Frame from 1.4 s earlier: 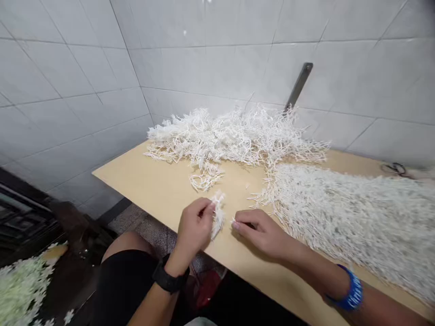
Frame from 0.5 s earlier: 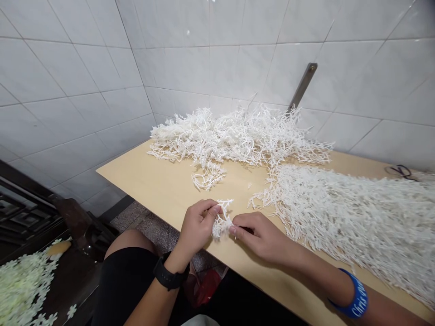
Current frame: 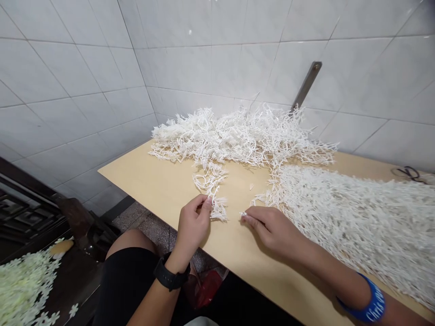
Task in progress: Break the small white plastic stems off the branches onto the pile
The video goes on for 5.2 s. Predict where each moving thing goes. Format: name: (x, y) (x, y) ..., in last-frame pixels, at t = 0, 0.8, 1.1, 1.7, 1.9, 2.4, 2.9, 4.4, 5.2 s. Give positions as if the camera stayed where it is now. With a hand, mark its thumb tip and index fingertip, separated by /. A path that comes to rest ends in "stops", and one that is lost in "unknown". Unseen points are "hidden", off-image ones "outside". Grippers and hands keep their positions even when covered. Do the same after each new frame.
white plastic branch: (217, 205) (227, 217) (228, 222) (218, 214) (223, 216) (219, 213) (222, 213) (228, 219) (230, 216)
left hand: (208, 199)/(208, 211) (227, 210)/(228, 221) (227, 212)/(228, 224) (213, 200)/(215, 211) (219, 205)/(221, 216) (212, 202)/(214, 212) (218, 209)/(221, 212) (227, 214)/(230, 214) (233, 213)/(245, 214)
right hand: (246, 219)/(247, 232) (232, 222)/(235, 222) (233, 223)/(244, 238) (261, 203)/(251, 194) (236, 216)/(237, 220) (241, 221)/(254, 234) (229, 224)/(245, 238) (228, 230)/(239, 248) (234, 220)/(239, 245)

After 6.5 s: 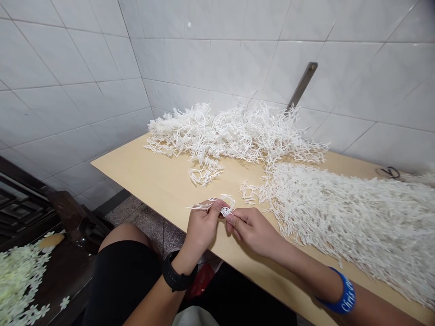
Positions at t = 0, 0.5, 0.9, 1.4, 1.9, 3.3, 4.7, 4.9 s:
white plastic branch: (214, 206) (217, 199) (181, 178) (202, 194) (203, 195) (199, 193) (211, 201) (209, 199)
left hand: (221, 200)/(228, 210) (226, 192)/(233, 203) (191, 169)/(195, 177) (211, 188)/(217, 195) (212, 190)/(218, 196) (212, 190)/(220, 196) (230, 208)/(229, 194) (227, 205)/(226, 195)
right hand: (225, 216)/(231, 237) (233, 210)/(240, 227) (245, 209)/(238, 215) (256, 197)/(244, 191) (249, 198)/(243, 202) (232, 211)/(231, 225) (233, 205)/(231, 213) (231, 208)/(229, 210)

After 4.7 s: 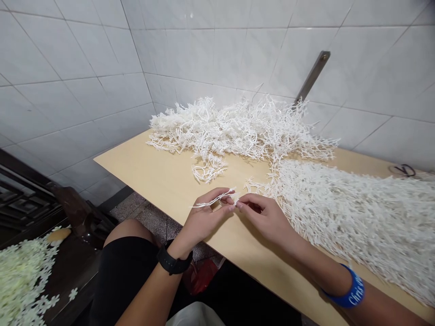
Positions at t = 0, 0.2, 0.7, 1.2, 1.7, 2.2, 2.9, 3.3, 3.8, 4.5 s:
white plastic branch: (215, 199) (213, 197) (215, 198) (214, 201) (222, 199) (215, 193) (220, 197) (217, 189) (209, 184) (202, 181)
left hand: (235, 206)/(234, 192) (232, 204)/(230, 193) (231, 202)/(229, 198) (232, 202)/(229, 198) (233, 203)/(229, 210) (224, 195)/(225, 198) (227, 196)/(228, 207) (221, 187)/(225, 197) (212, 187)/(217, 190) (203, 186)/(208, 183)
right hand: (238, 204)/(236, 211) (235, 206)/(234, 208) (236, 206)/(238, 213) (240, 206)/(243, 217) (232, 211)/(242, 229) (258, 197)/(245, 190) (235, 205)/(248, 221) (239, 210)/(256, 227) (257, 194)/(261, 210) (216, 209)/(210, 191)

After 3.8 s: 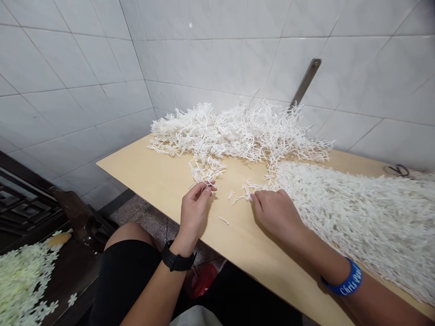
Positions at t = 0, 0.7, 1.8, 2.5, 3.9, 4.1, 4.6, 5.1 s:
white plastic branch: (208, 186) (201, 183) (293, 87) hidden hidden hidden hidden hidden
white plastic branch: (206, 171) (206, 171) (206, 171) (211, 170) (222, 212) (219, 207) (225, 207) (227, 212)
left hand: (211, 188)/(215, 191) (202, 187)/(207, 185) (228, 201)/(234, 207) (208, 185)/(209, 172) (215, 213)/(214, 214) (214, 206)/(212, 206) (223, 210)/(223, 214) (225, 216)/(224, 223)
right hand: (255, 195)/(259, 210) (215, 210)/(209, 192) (271, 92)/(252, 109) (216, 234)/(207, 217) (236, 205)/(235, 190) (245, 205)/(254, 197) (229, 217)/(226, 209) (224, 218)/(223, 219)

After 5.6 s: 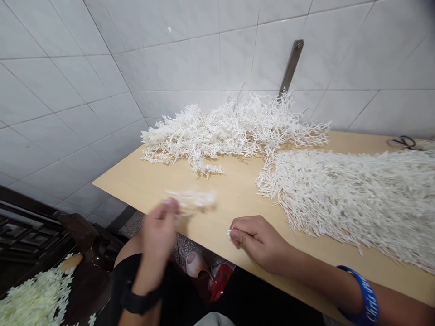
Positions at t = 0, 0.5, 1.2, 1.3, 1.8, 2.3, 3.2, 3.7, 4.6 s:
white plastic branch: (192, 200) (190, 194) (220, 212) (221, 211) (217, 215) (203, 213) (208, 221) (213, 210) (210, 187)
left hand: (173, 200)/(175, 216) (185, 197)/(192, 205) (206, 204)/(213, 227) (204, 202)/(208, 229) (195, 197)/(204, 224) (164, 194)/(176, 204) (175, 201)/(190, 194) (188, 201)/(196, 188) (209, 187)/(211, 195)
right hand: (231, 230)/(242, 250) (257, 198)/(238, 187) (238, 199)/(230, 200) (241, 195)/(235, 205) (226, 222)/(227, 222) (229, 223)/(228, 228) (229, 229)/(217, 214) (232, 224)/(227, 217) (235, 219)/(252, 233)

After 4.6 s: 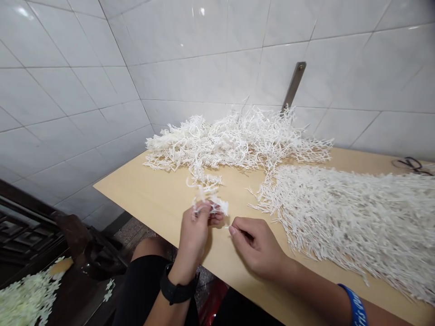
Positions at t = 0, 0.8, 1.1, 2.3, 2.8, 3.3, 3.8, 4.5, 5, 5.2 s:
white plastic branch: (208, 199) (212, 209) (222, 215) (204, 201) (224, 211) (210, 200) (223, 206) (210, 200) (224, 207) (219, 209)
left hand: (207, 199)/(209, 207) (215, 217)/(219, 218) (220, 221)/(225, 229) (204, 203)/(213, 210) (218, 219)/(233, 215) (202, 202)/(222, 206) (218, 217)/(233, 207) (203, 202)/(219, 206) (224, 221)/(237, 221) (220, 213)/(231, 221)
right hand: (231, 235)/(248, 252) (242, 213)/(237, 214) (226, 222)/(226, 224) (250, 214)/(235, 203) (221, 229)/(224, 243) (235, 217)/(256, 234) (219, 230)/(223, 240) (247, 220)/(233, 215) (220, 231)/(224, 247) (225, 232)/(237, 245)

